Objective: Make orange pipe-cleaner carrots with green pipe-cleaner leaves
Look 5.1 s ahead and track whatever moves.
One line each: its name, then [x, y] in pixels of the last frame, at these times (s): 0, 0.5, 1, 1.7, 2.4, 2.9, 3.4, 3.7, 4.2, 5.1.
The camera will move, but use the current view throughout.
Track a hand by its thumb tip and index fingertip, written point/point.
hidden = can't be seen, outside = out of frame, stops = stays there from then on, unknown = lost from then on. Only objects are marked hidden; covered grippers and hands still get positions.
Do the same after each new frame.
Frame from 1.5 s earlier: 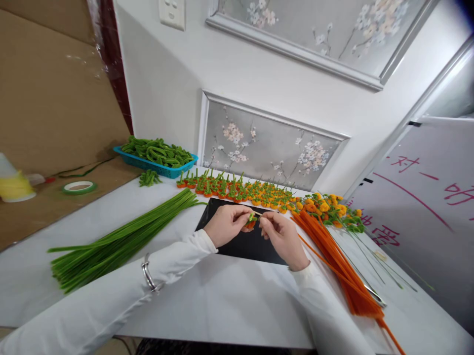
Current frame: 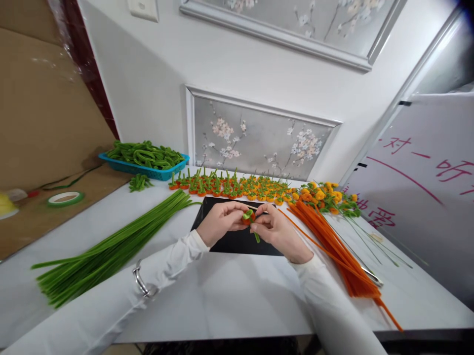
orange pipe-cleaner carrot with green leaves: [249, 217] [248, 219] [248, 223] [245, 222] [248, 220] [246, 215] [245, 220] [246, 224] [245, 222] [248, 206]
left hand: [249, 212]/[251, 213] [251, 218]/[247, 217] [252, 218]/[245, 218] [249, 217]/[244, 219] [251, 216]/[244, 218] [249, 213]/[240, 214] [250, 218]/[248, 210] [251, 220]/[250, 219] [250, 216]/[248, 218] [253, 204]/[252, 204]
right hand: [251, 225]/[257, 217] [249, 225]/[254, 217] [252, 220]/[250, 218] [254, 217]/[252, 220] [257, 221]/[251, 224] [249, 219]/[255, 218] [248, 224]/[252, 221] [250, 226]/[251, 222] [252, 221]/[247, 218] [252, 204]/[250, 201]

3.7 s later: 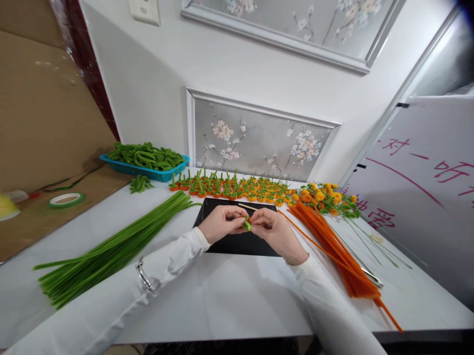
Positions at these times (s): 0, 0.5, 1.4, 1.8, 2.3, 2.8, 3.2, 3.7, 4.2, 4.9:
orange pipe-cleaner carrot with green leaves: [247, 225] [246, 223] [249, 207] [249, 201] [257, 206] [251, 209] [253, 204] [255, 209] [250, 202] [254, 208]
left hand: [252, 221]/[250, 219] [250, 216]/[248, 219] [254, 205]/[252, 205] [252, 198]/[249, 199] [255, 203]/[256, 205] [255, 204]/[252, 208] [255, 199]/[253, 203] [258, 203]/[255, 207] [252, 196]/[247, 200] [252, 204]/[254, 203]
right hand: [251, 227]/[252, 223] [253, 222]/[248, 219] [252, 205]/[250, 201] [258, 198]/[256, 198] [256, 202]/[258, 210] [259, 204]/[254, 208] [258, 200]/[256, 204] [261, 206]/[259, 210] stops

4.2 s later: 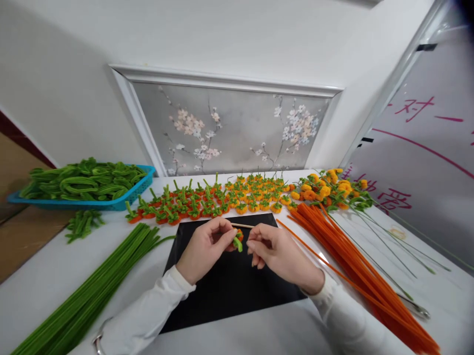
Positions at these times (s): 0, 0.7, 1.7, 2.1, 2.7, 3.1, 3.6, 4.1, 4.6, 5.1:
orange pipe-cleaner carrot with green leaves: [238, 239] [246, 244] [241, 240] [241, 236] [243, 240] [238, 234] [237, 233] [243, 241] stops
left hand: [239, 231]/[233, 236] [242, 239]/[245, 234] [235, 227]/[243, 229] [246, 241]/[245, 232] [247, 244]/[252, 233] [239, 242]/[240, 221] [240, 245]/[236, 223] [241, 249]/[241, 224] [235, 245]/[246, 230] [238, 249]/[249, 237]
right hand: [250, 242]/[251, 246] [250, 240]/[249, 248] [252, 240]/[243, 243] [252, 242]/[245, 234] [252, 239]/[243, 239] [255, 239]/[244, 234] [236, 249]/[236, 257] [250, 248]/[245, 258] [246, 247]/[245, 233] [245, 245]/[246, 236]

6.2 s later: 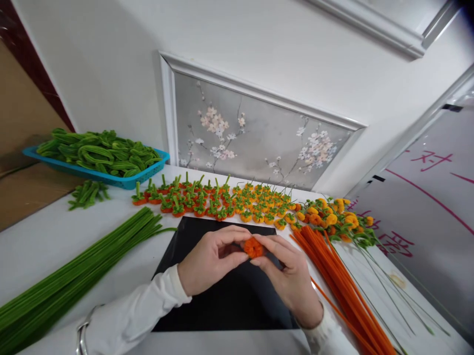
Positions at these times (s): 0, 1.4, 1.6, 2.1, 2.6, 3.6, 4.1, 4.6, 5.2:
orange pipe-cleaner carrot with green leaves: [253, 248] [250, 246] [250, 247] [244, 246] [214, 228] [205, 213] [146, 200] [128, 219] [132, 207]
left hand: [248, 256]/[260, 243] [252, 257]/[260, 237] [251, 257]/[263, 239] [252, 259]/[251, 243] [231, 249]/[227, 229] [203, 216]/[204, 211] [217, 235]/[215, 221] unknown
right hand: [255, 258]/[252, 237] [258, 255]/[254, 243] [255, 255]/[255, 245] [250, 259]/[243, 249] [227, 221]/[220, 227] [208, 208]/[208, 216] [145, 191]/[148, 195] [134, 203]/[132, 200] [304, 233]/[301, 239]

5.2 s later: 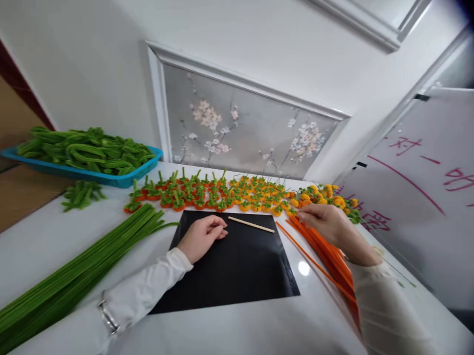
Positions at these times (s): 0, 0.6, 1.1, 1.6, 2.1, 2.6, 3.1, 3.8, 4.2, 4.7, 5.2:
orange pipe cleaner: hidden hidden hidden [317, 224] [342, 216] [323, 237] [264, 309] [200, 305] [207, 305] [209, 310] [207, 307]
orange pipe cleaner: [318, 268] [343, 280] [325, 248] [325, 228] [346, 217] [325, 246] [266, 314] [350, 281] [310, 280] [325, 294] [329, 298]
left hand: [228, 228]/[227, 228] [250, 228]/[245, 223] [244, 235]/[242, 230] [242, 232]/[243, 232] [241, 235]/[247, 234] [237, 236]/[242, 234] [231, 221]/[233, 223] [237, 223]/[237, 223] [240, 228]/[239, 225] [249, 234]/[248, 234] [250, 235]/[248, 233]
right hand: [299, 215]/[297, 221] [312, 235]/[307, 234] [324, 240]/[319, 238] [321, 231]/[323, 238] [348, 223]/[346, 222] [303, 236]/[300, 228] [242, 242]/[238, 252] [287, 232]/[277, 239] [250, 234]/[243, 234] [252, 230]/[249, 236] [249, 232]/[246, 226]

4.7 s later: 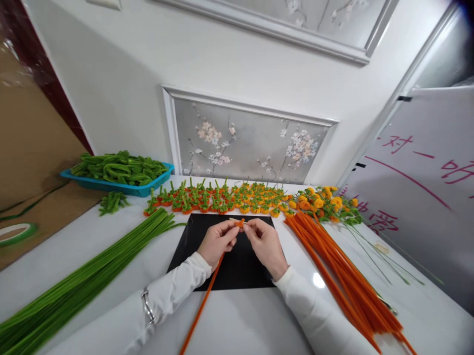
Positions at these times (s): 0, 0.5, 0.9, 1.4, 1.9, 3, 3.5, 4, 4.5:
orange pipe cleaner: [210, 288] [208, 286] [203, 296] [194, 302] [182, 302] [164, 301] [159, 300] [165, 300] [171, 299]
orange pipe cleaner: [300, 270] [303, 274] [301, 277] [300, 280] [303, 274] [287, 232] [291, 232] [293, 241] [296, 222]
left hand: [243, 228]/[244, 229] [244, 229]/[244, 229] [243, 227]/[243, 235] [237, 228]/[240, 234] [245, 237]/[244, 238] [241, 240]/[238, 243] [238, 248]/[234, 252] [242, 238]/[245, 238] [240, 235]/[239, 244]
right hand: [246, 225]/[245, 231] [243, 226]/[243, 223] [242, 230]/[238, 224] [244, 235]/[234, 232] [247, 233]/[237, 231] [245, 236]/[232, 230] [239, 240]/[236, 241] [247, 231]/[246, 235] [246, 233]/[243, 237]

